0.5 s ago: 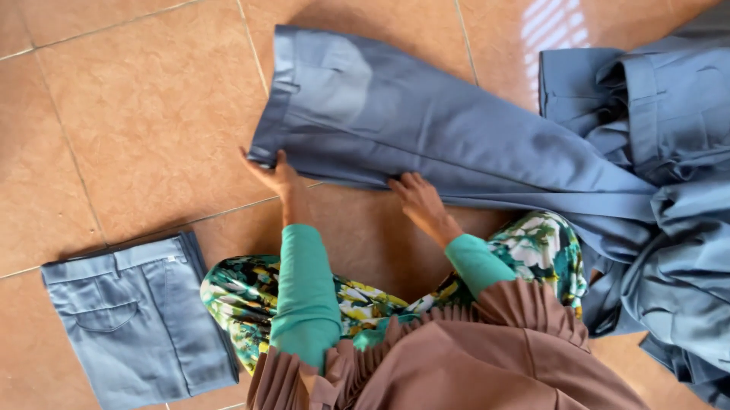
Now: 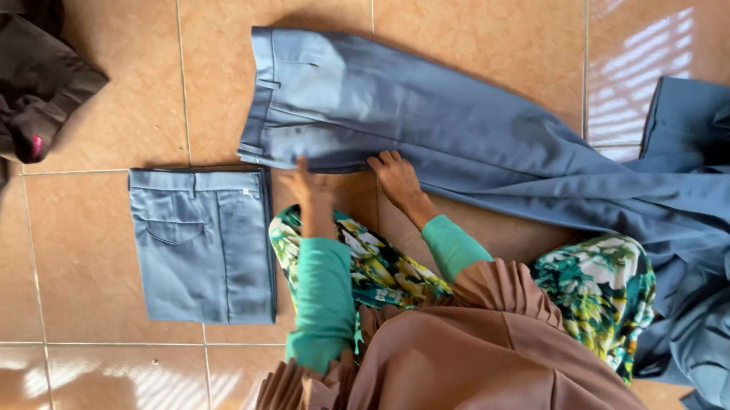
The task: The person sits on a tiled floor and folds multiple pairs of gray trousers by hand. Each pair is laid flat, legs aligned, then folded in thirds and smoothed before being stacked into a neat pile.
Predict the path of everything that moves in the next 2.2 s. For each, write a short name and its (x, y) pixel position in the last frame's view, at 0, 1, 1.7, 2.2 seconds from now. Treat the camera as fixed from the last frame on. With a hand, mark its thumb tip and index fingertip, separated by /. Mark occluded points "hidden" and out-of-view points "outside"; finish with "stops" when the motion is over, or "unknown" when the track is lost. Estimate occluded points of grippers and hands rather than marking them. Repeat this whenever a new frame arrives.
blue-gray trousers: (445, 131) (363, 127) (369, 126) (373, 122)
left hand: (305, 152)/(279, 174) (319, 149)/(296, 144) (398, 195)/(404, 188) (398, 182)/(393, 179)
right hand: (379, 162)/(372, 162) (444, 217)/(444, 190) (541, 210)/(544, 207) (538, 193)/(547, 187)

